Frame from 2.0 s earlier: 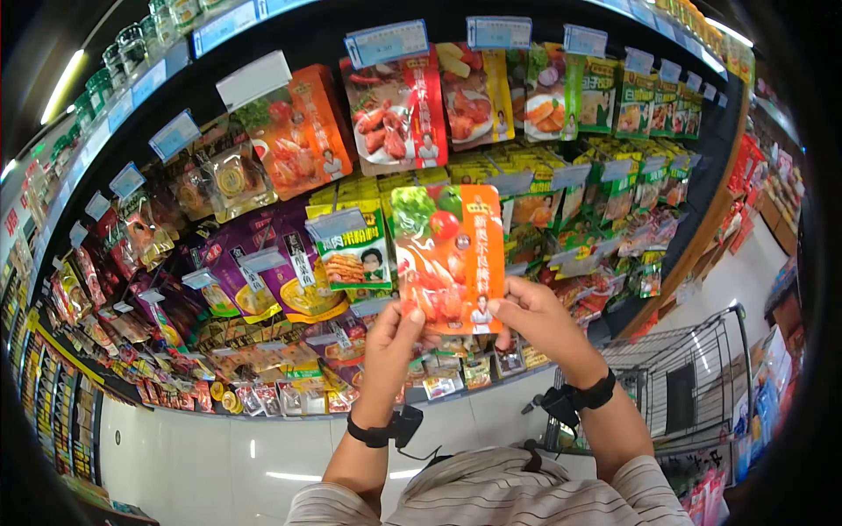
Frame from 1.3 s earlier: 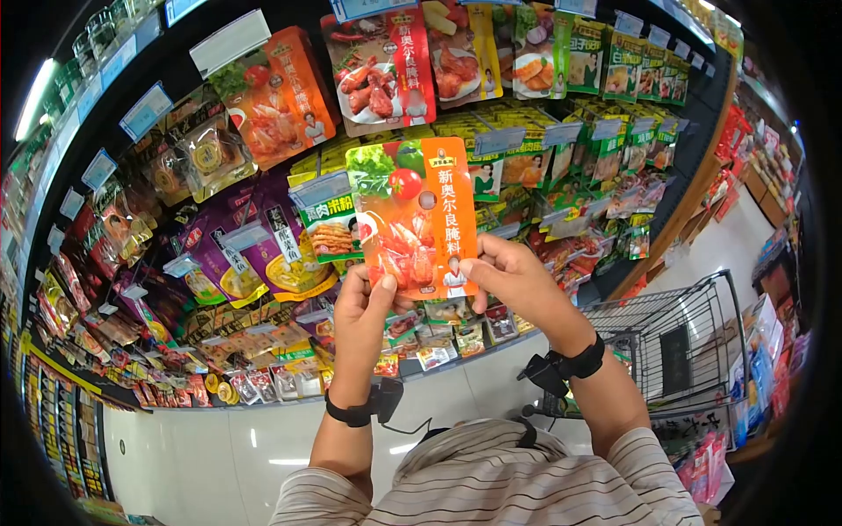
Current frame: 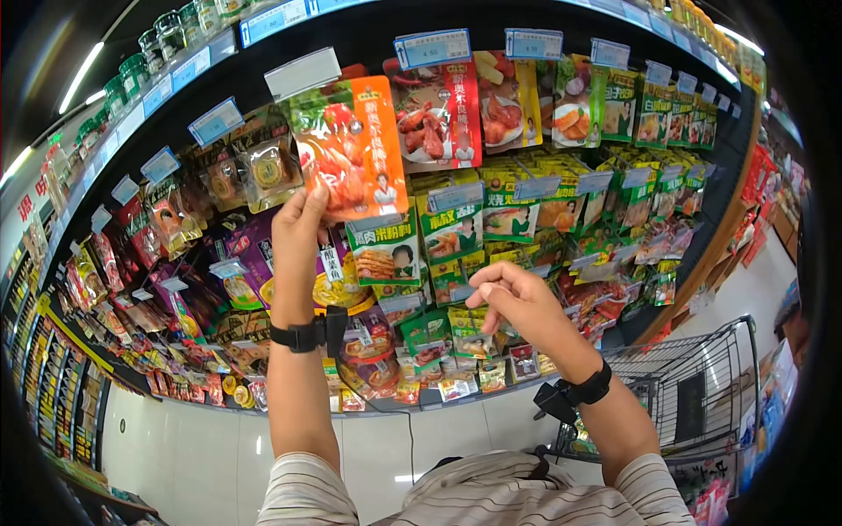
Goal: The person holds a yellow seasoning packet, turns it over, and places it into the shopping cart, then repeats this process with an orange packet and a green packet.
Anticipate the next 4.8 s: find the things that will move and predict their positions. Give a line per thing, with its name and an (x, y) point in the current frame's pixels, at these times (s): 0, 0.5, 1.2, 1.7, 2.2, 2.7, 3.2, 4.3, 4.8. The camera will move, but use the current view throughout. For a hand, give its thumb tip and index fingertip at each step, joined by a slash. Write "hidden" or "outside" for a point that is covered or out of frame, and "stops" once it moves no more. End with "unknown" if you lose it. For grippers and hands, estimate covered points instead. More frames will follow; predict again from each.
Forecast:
orange marinade packet: (349, 149) (328, 134) (318, 134) (332, 147) (345, 167) (331, 181) (327, 152) (335, 137) (333, 150)
left hand: (321, 187)/(332, 195) (311, 164)/(319, 166) (296, 164)/(304, 179) (310, 178)/(320, 189) (314, 208)/(327, 217) (301, 220)/(313, 230) (297, 192)/(310, 205) (313, 171)/(318, 177) (350, 243)/(354, 244)
right hand: (486, 286)/(475, 284) (495, 298)/(485, 298) (493, 306)/(485, 307) (490, 294)/(481, 296) (423, 172)/(418, 160) (345, 79)/(336, 79) (336, 51)/(324, 52) (374, 120)/(360, 119) (494, 300)/(481, 302)

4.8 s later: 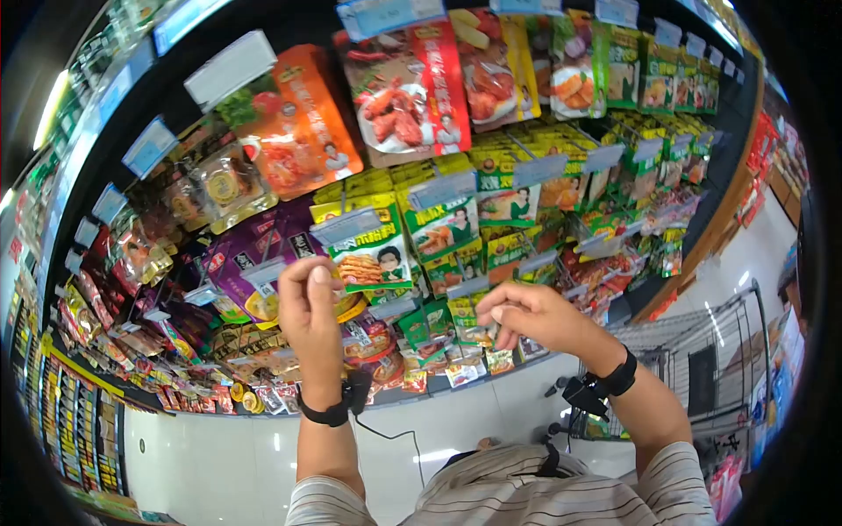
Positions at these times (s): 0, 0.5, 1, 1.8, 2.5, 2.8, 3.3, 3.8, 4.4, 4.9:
green and yellow barbecue seasoning packet: (599, 393) (599, 393) (599, 393) (603, 388) (590, 393) (620, 375) (622, 359) (587, 358) (569, 373) (559, 382)
metal shopping cart: (684, 368) (684, 368) (684, 368) (664, 388) (654, 395) (663, 391) (673, 383) stops
left hand: (318, 269)/(324, 266) (545, 355)/(543, 363) (597, 388)/(582, 376) (586, 378)/(579, 375) (588, 376)/(582, 374) (592, 374)/(585, 370) (609, 352)/(616, 359) (582, 364)/(585, 359) (555, 380)/(560, 375) (549, 389)/(551, 381)
right hand: (498, 312)/(483, 313) (612, 400)/(604, 403) (666, 403)/(660, 406) (628, 373)/(624, 380) (610, 382)/(608, 384) (637, 368)/(634, 369) (654, 372)/(654, 362) (627, 360)/(622, 355) (596, 375)/(588, 369) (584, 383)/(577, 379)

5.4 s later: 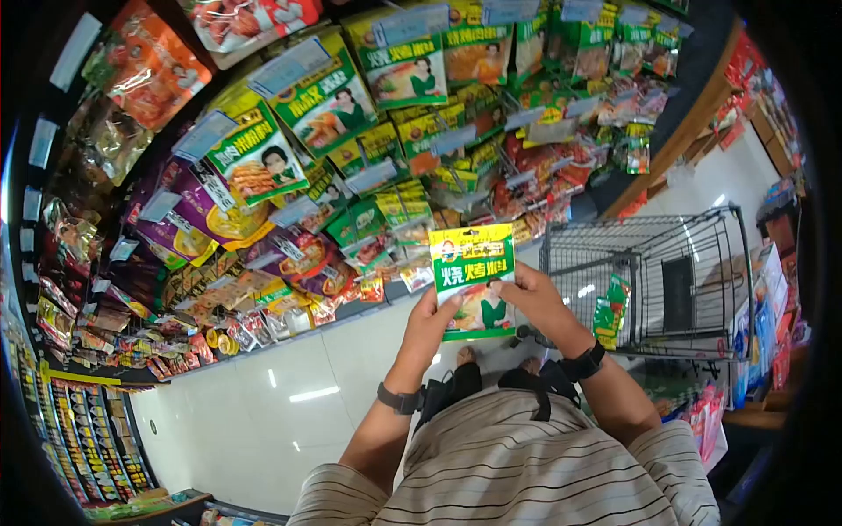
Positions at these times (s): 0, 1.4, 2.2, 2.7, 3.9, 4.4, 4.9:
green and yellow barbecue seasoning packet: (474, 281) (470, 306) (476, 296) (468, 303) (468, 330) (481, 339) (420, 315)
left hand: (458, 298)/(463, 283) (457, 314)/(463, 305) (459, 299)/(468, 292) (448, 301)/(458, 301) (450, 335)/(458, 329) (460, 346)/(467, 342) (399, 322)/(409, 320)
right hand: (497, 286)/(488, 271) (493, 310)/(485, 304) (498, 298)/(493, 295) (487, 306)/(484, 302) (490, 331)/(482, 327) (505, 338)/(498, 336) (444, 315)/(438, 316)

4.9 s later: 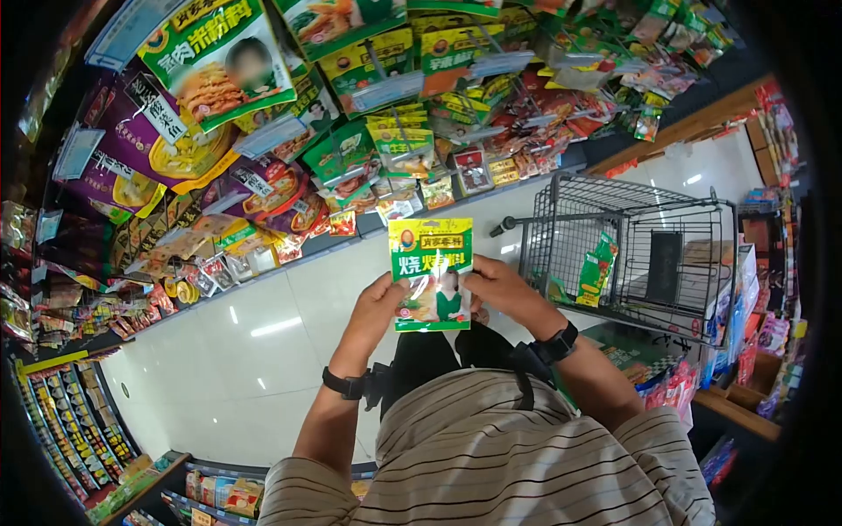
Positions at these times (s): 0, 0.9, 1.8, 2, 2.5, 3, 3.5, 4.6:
green and yellow barbecue seasoning packet: (432, 274) (460, 289) (514, 304) (513, 298) (522, 297) (513, 296) (499, 299) (498, 296)
left hand: (407, 282)/(416, 278) (438, 296)/(447, 293) (494, 314)/(497, 309) (489, 310)/(491, 304) (507, 311)/(506, 306) (503, 322)/(501, 322) (486, 322)/(485, 321) (488, 320)/(487, 316)
right hand: (463, 276)/(452, 275) (490, 286)/(476, 285) (541, 303)/(527, 298) (544, 299)/(532, 300) (547, 309)/(539, 315) (534, 311)/(526, 314) (525, 310)/(519, 316) (553, 278)/(566, 262)

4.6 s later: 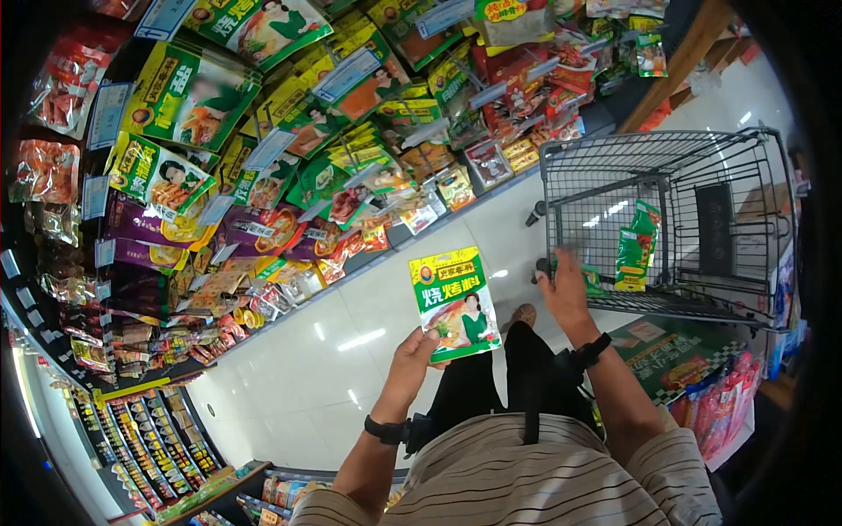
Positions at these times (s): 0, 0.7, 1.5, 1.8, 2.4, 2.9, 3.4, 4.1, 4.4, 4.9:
green and yellow barbecue seasoning packet: (454, 305) (465, 294) (458, 293) (460, 297) (462, 294) (457, 296) (445, 307) (323, 293) (254, 287) (217, 264)
left hand: (437, 332)/(446, 327) (445, 320)/(457, 319) (442, 320)/(452, 312) (444, 319)/(453, 314) (447, 317)/(457, 312) (444, 319)/(454, 316) (431, 334)/(441, 330) (321, 338)/(330, 316) (259, 335)/(264, 309) (221, 314)/(228, 291)
right hand: (545, 273)/(558, 251) (537, 275)/(554, 265) (537, 273)/(551, 266) (539, 272)/(553, 265) (539, 271)/(551, 263) (535, 271)/(552, 262) (538, 273)/(552, 262) (535, 279)/(552, 266) (531, 281)/(550, 268) (516, 251)/(527, 239)

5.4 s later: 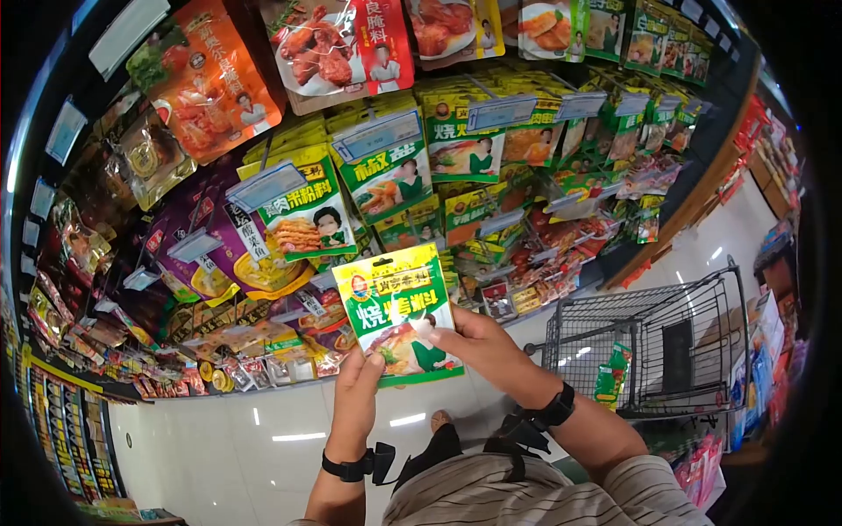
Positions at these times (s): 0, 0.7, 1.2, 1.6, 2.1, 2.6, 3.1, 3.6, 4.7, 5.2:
green and yellow barbecue seasoning packet: (399, 316) (485, 219) (488, 223) (513, 213) (517, 187) (515, 169) (504, 173) (504, 178) (498, 173) (492, 163)
blue price tag holder: (500, 113) (500, 113) (500, 113) (500, 113) (500, 113) (500, 112) (507, 110) (527, 96) (542, 93) (538, 94)
left hand: (379, 357)/(387, 336) (389, 330)/(401, 327) (397, 282)/(408, 275) (460, 222)/(462, 218) (473, 170)/(468, 170) (480, 137)/(464, 136) (470, 124)/(478, 119) (486, 105)/(473, 92) (503, 95)/(485, 87) (493, 102)/(484, 91)
right hand: (433, 335)/(421, 325) (508, 234)/(497, 225) (513, 240)/(500, 230) (541, 229)/(524, 220) (547, 201)/(531, 197) (543, 179)/(527, 175) (533, 177)/(517, 175) (532, 191)/(515, 188) (521, 186)/(507, 186) (512, 171)/(503, 180)

